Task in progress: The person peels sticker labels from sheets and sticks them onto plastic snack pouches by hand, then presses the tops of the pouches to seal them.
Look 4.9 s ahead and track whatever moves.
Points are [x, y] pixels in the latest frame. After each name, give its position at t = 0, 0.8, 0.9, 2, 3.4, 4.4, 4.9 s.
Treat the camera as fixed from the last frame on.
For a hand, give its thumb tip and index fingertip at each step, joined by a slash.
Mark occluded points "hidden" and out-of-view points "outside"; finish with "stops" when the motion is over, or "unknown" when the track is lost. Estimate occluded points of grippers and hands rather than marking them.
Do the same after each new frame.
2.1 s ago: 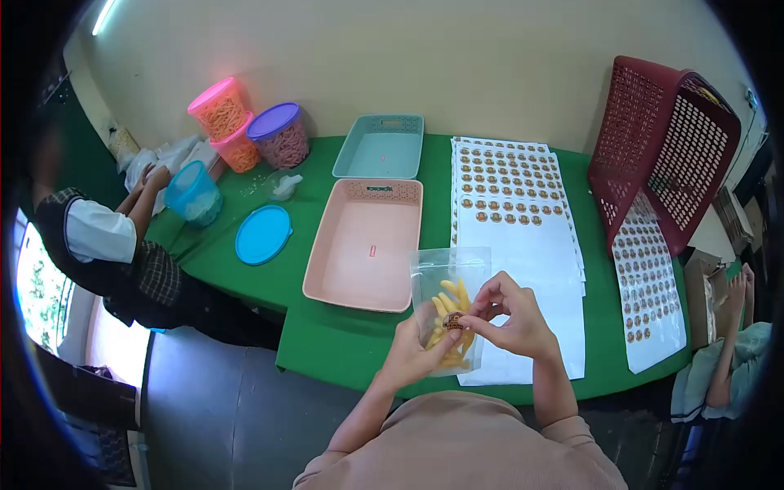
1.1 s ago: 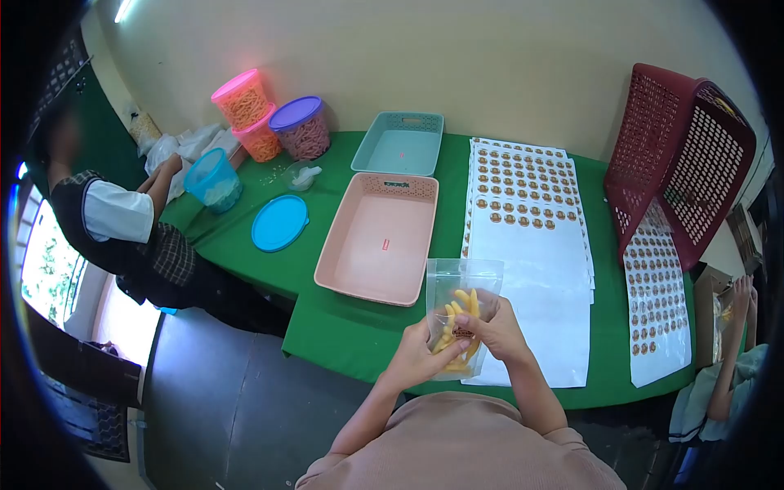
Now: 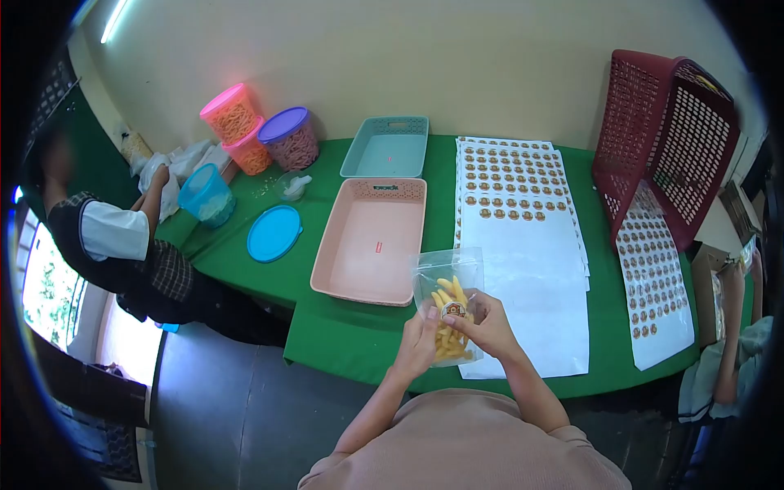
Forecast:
clear zip pouch of yellow snack sticks: [450, 306] [456, 340] [467, 350] outside [633, 358] [639, 369] [659, 350]
round brown sticker label: [453, 311] [461, 344] [471, 353] outside hidden [641, 370] [660, 349]
left hand: [433, 308]/[447, 303] [441, 333]/[458, 332] [449, 340]/[467, 340] [600, 489]/[599, 483] [644, 331]/[638, 331] [636, 351]/[631, 344] [659, 332]/[655, 324]
right hand: [446, 321]/[448, 296] [469, 341]/[463, 334] [478, 352]/[473, 343] outside [634, 360]/[624, 349] [642, 344]/[629, 345] [662, 319]/[653, 318]

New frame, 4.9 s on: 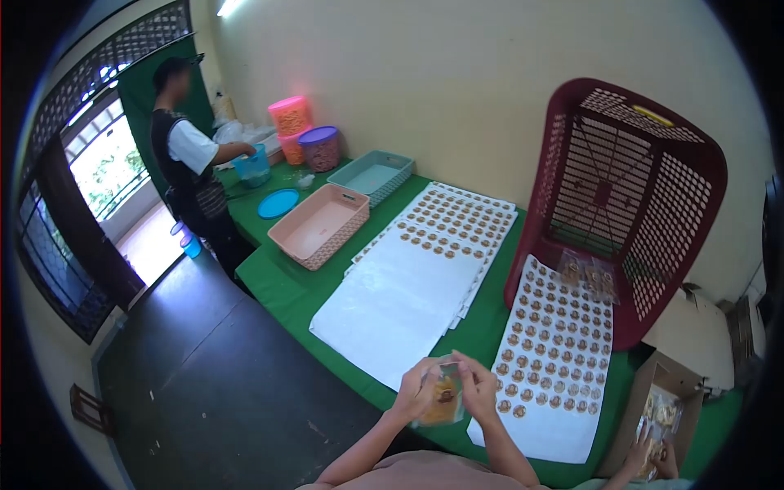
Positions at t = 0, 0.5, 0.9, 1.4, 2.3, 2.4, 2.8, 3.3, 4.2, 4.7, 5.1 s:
clear zip pouch of yellow snack sticks: [441, 394] [464, 415] [475, 414] [484, 417] [451, 413] [455, 416] [452, 426] [456, 382] [470, 407] [473, 396] [484, 385]
round brown sticker label: [445, 396] [466, 415] [479, 413] [485, 417] [454, 416] [458, 420] [454, 431] hidden hidden hidden hidden
left hand: [437, 366]/[446, 361] [468, 379]/[472, 380] [479, 393]/[483, 381] [486, 400]/[490, 391] [453, 388]/[448, 388] [455, 397]/[453, 395] [449, 404]/[453, 403] [451, 383]/[458, 368] [468, 392]/[455, 394] [464, 388]/[452, 360] [473, 376]/[481, 365]
right hand: [463, 364]/[455, 358] [480, 390]/[481, 382] [489, 391]/[490, 385] [498, 396]/[499, 393] [473, 390]/[480, 394] [479, 394]/[487, 397] [490, 409]/[493, 412] [476, 398]/[467, 387] [482, 394]/[497, 402] [500, 388]/[492, 389] [505, 388]/[510, 371]

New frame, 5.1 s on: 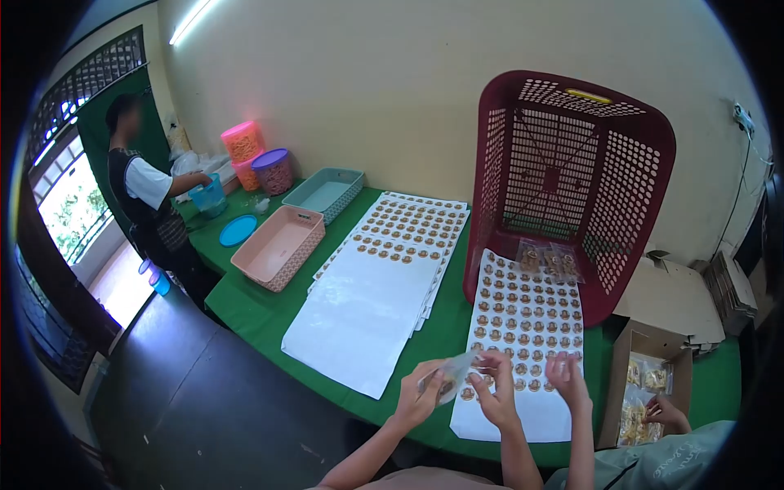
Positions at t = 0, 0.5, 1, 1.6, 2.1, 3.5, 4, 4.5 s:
clear zip pouch of yellow snack sticks: [451, 377] [469, 392] [429, 367] [473, 353] [572, 334] hidden hidden hidden
round brown sticker label: hidden [466, 399] [430, 375] hidden hidden hidden hidden hidden
left hand: [438, 370]/[445, 359] [471, 377]/[470, 377] [426, 347]/[427, 355] [469, 348]/[472, 344] [397, 351]/[399, 347] [325, 379]/[335, 352] [324, 378]/[346, 339] [321, 377]/[345, 339]
right hand: [471, 377]/[474, 360] [486, 383]/[484, 378] [457, 360]/[465, 369] [475, 359]/[474, 353] [565, 356]/[545, 353] [389, 279]/[396, 268] [386, 280]/[397, 264] [388, 280]/[398, 260]

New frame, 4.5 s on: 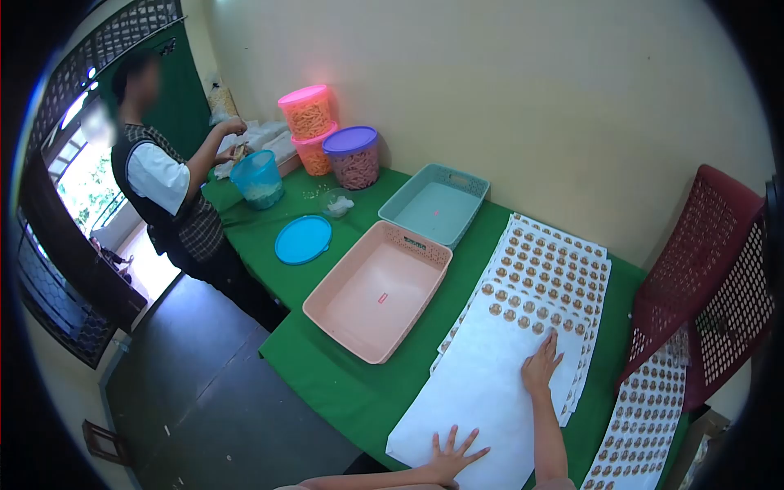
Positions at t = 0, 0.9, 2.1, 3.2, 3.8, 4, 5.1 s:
clear zip pouch of yellow snack sticks: hidden hidden hidden hidden [377, 298] [389, 300] [372, 379]
round brown sticker label: [552, 332] [554, 330] [446, 432] [409, 401] [416, 434] [416, 441] [358, 396]
left hand: [452, 488]/[489, 448] [455, 484]/[487, 449] [440, 427]/[441, 424] [320, 339]/[323, 341] [364, 303]/[356, 288] [384, 300]/[375, 283] [352, 381]/[375, 374]
right hand: [534, 359]/[552, 335] [551, 331]/[554, 329] [447, 437]/[450, 431] [408, 405]/[409, 406] [414, 440]/[414, 441] [414, 446]/[415, 446] [355, 409]/[374, 413]

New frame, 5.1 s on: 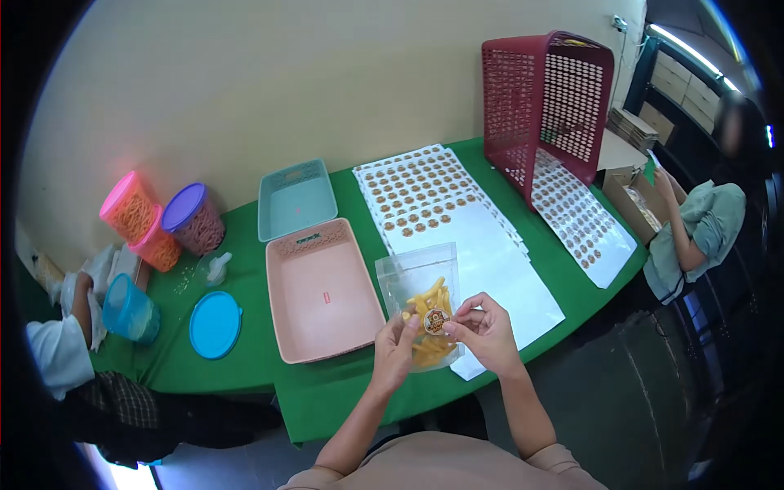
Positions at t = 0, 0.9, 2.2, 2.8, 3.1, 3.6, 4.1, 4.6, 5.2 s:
clear zip pouch of yellow snack sticks: [424, 306] [604, 364] [680, 348] [666, 262] [651, 249] [633, 232] [632, 224] [627, 230] [614, 230]
round brown sticker label: [435, 322] [610, 377] hidden hidden [654, 254] [645, 241] [637, 229] [628, 230] [617, 232]
left hand: [418, 320]/[417, 307] [609, 381]/[600, 367] [680, 353]/[675, 352] [668, 265]/[661, 267] [652, 248]/[647, 256] [639, 232]/[631, 236] [638, 230]/[630, 229] [629, 235]/[623, 237] [622, 236]/[613, 235]
right hand: [448, 327]/[459, 314] [615, 384]/[623, 376] [684, 353]/[678, 353] [671, 267]/[666, 268] [657, 255]/[653, 256] [637, 241]/[631, 232] [635, 217]/[632, 226] [633, 233]/[626, 233] [619, 226]/[613, 230]

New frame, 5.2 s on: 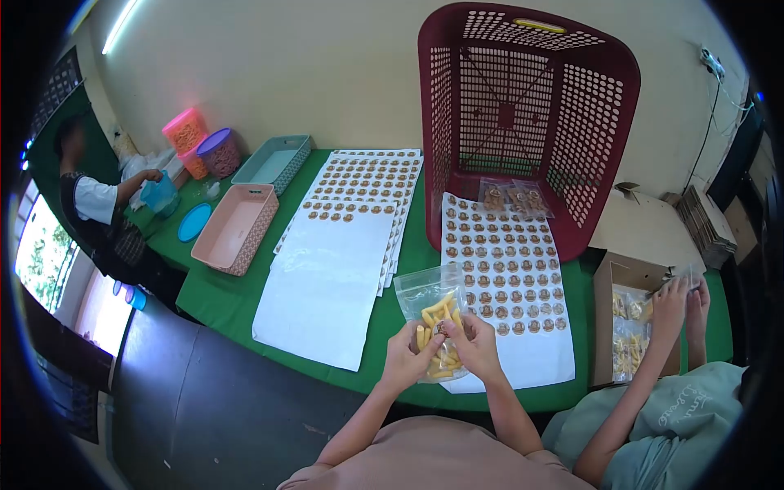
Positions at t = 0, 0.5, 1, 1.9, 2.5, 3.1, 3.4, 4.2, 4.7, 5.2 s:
clear zip pouch of yellow snack sticks: [436, 322] [414, 323] [416, 356] [412, 359] [388, 350] [417, 256] [477, 258] [546, 318] [528, 294] [520, 287]
round brown sticker label: [442, 328] [421, 333] [417, 365] [416, 369] [390, 357] [420, 256] [478, 257] [546, 322] hidden hidden
left hand: [439, 339]/[432, 327] [400, 313]/[400, 304] [421, 320]/[421, 325] [405, 327]/[420, 331] [358, 314]/[373, 320] [414, 224]/[418, 227] [478, 226]/[480, 228] [553, 284]/[549, 283] [545, 267]/[544, 267] [528, 258]/[522, 260]
right hand: [448, 323]/[445, 322] [423, 328]/[433, 334] [427, 326]/[417, 313] [442, 335]/[430, 334] [387, 312]/[384, 315] [426, 224]/[423, 226] [492, 227]/[492, 227] [580, 312]/[566, 306] [546, 273]/[552, 271] [533, 268]/[532, 264]

